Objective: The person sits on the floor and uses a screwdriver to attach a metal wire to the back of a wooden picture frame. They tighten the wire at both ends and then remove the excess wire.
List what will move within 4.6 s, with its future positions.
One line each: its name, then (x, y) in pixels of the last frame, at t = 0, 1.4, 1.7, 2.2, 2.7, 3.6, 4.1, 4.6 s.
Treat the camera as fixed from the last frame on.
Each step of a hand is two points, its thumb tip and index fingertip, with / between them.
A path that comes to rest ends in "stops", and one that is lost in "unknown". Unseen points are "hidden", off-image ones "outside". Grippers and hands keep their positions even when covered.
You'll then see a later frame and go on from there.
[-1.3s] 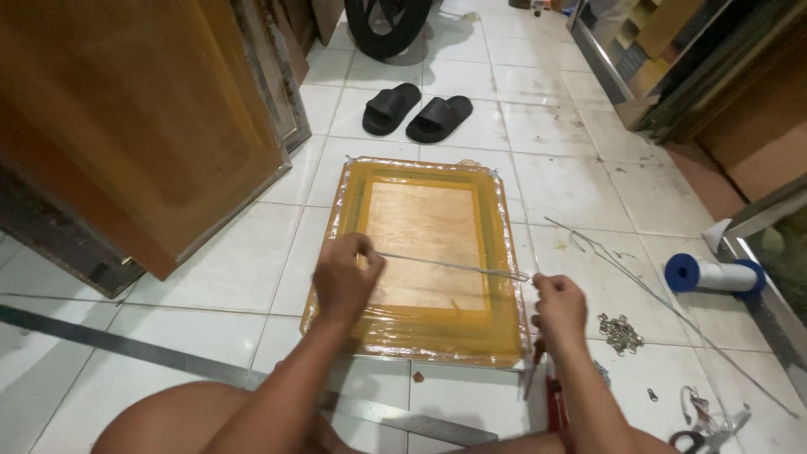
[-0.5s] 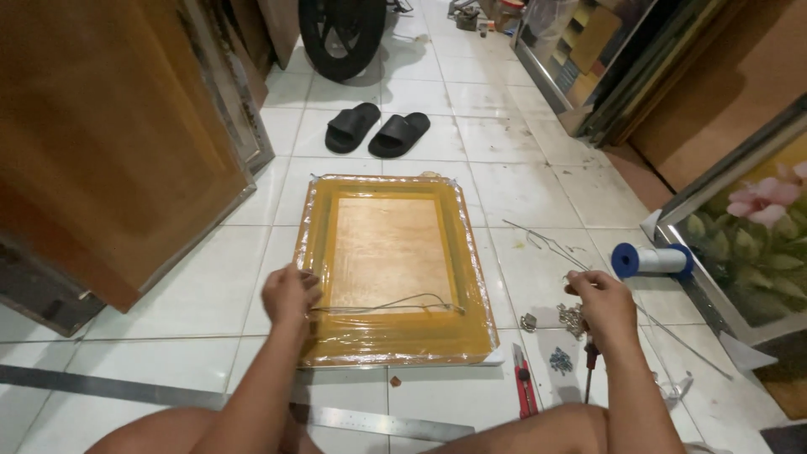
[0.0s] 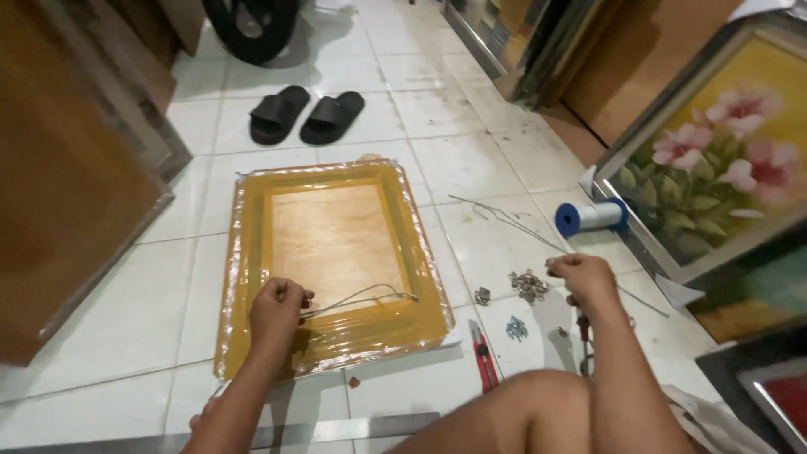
thin metal wire: (359, 298) (359, 300) (284, 279) (296, 247) (489, 233) (564, 236) (544, 224) (538, 248)
screwdriver with red and grey handle: (584, 329) hidden (363, 387) (477, 308) (691, 340) hidden hidden hidden
left hand: (301, 291)/(305, 294) (335, 289)/(335, 282) (297, 267)/(302, 264) (214, 252)/(231, 260) (361, 214)/(358, 216) (474, 201)/(471, 201) (434, 196)/(414, 190) (245, 305)/(233, 289)
right hand: (552, 263)/(557, 263) (398, 283)/(391, 275) (291, 281)/(294, 273) (394, 242)/(397, 249) (625, 256)/(627, 257) (659, 280)/(660, 284) (586, 254)/(587, 257) (412, 296)/(421, 289)

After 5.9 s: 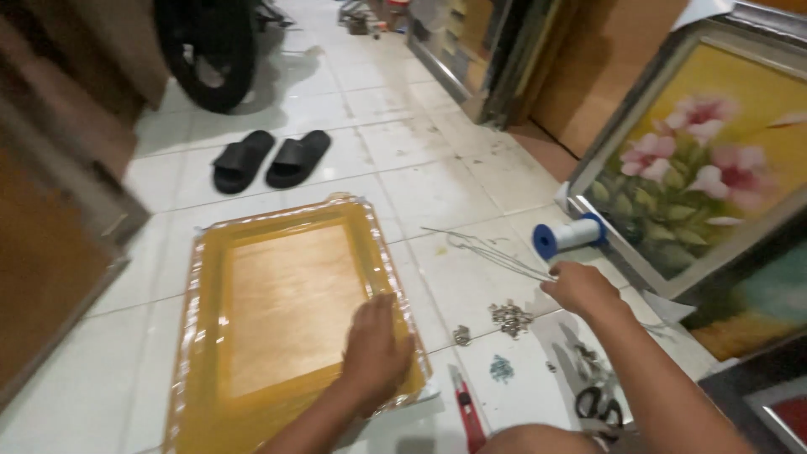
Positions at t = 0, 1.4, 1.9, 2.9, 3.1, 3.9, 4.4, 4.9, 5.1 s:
thin metal wire: (504, 260) (586, 329) (586, 329) (514, 274) (545, 270) (565, 266) (557, 280) (525, 295) (519, 296)
long metal wire strands: (511, 257) (511, 257) (511, 257) (511, 257) (511, 257) (511, 257) (511, 257) (525, 295) (520, 296)
screwdriver with red and grey handle: hidden outside outside (622, 357) (578, 314) (683, 364) hidden hidden hidden
left hand: (409, 337)/(388, 296) outside outside (474, 294)/(472, 281) (530, 270)/(496, 255) (474, 243)/(475, 248) (485, 246)/(489, 246) (446, 258)/(448, 257) (441, 265)/(446, 248)
right hand: (542, 283)/(551, 275) outside outside (514, 287)/(521, 295) (526, 250)/(533, 254) (654, 291)/(663, 292) (632, 309)/(633, 304) (608, 335)/(608, 335) (606, 332)/(610, 312)

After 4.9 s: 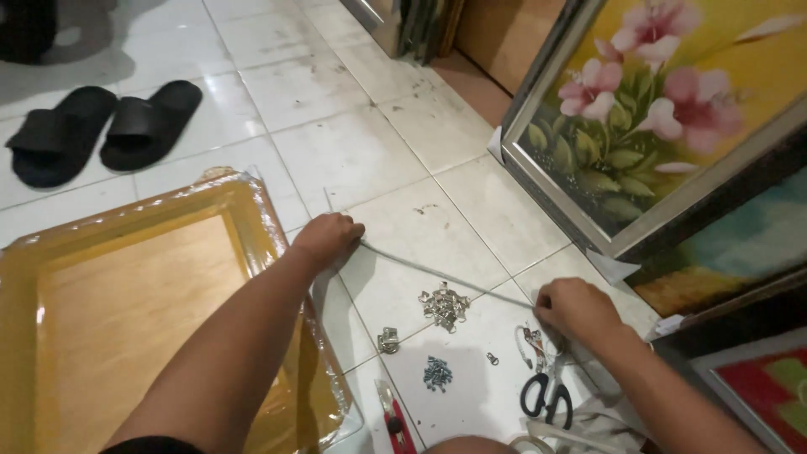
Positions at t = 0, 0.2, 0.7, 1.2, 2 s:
screwdriver with red and grey handle: hidden hidden (605, 422) outside outside
left hand: (353, 240)/(357, 239) (348, 251)/(353, 227) (327, 378)/(325, 327) outside outside
right hand: (541, 310)/(541, 308) (539, 311)/(543, 284) (461, 398)/(472, 399) outside (252, 404)/(262, 364)

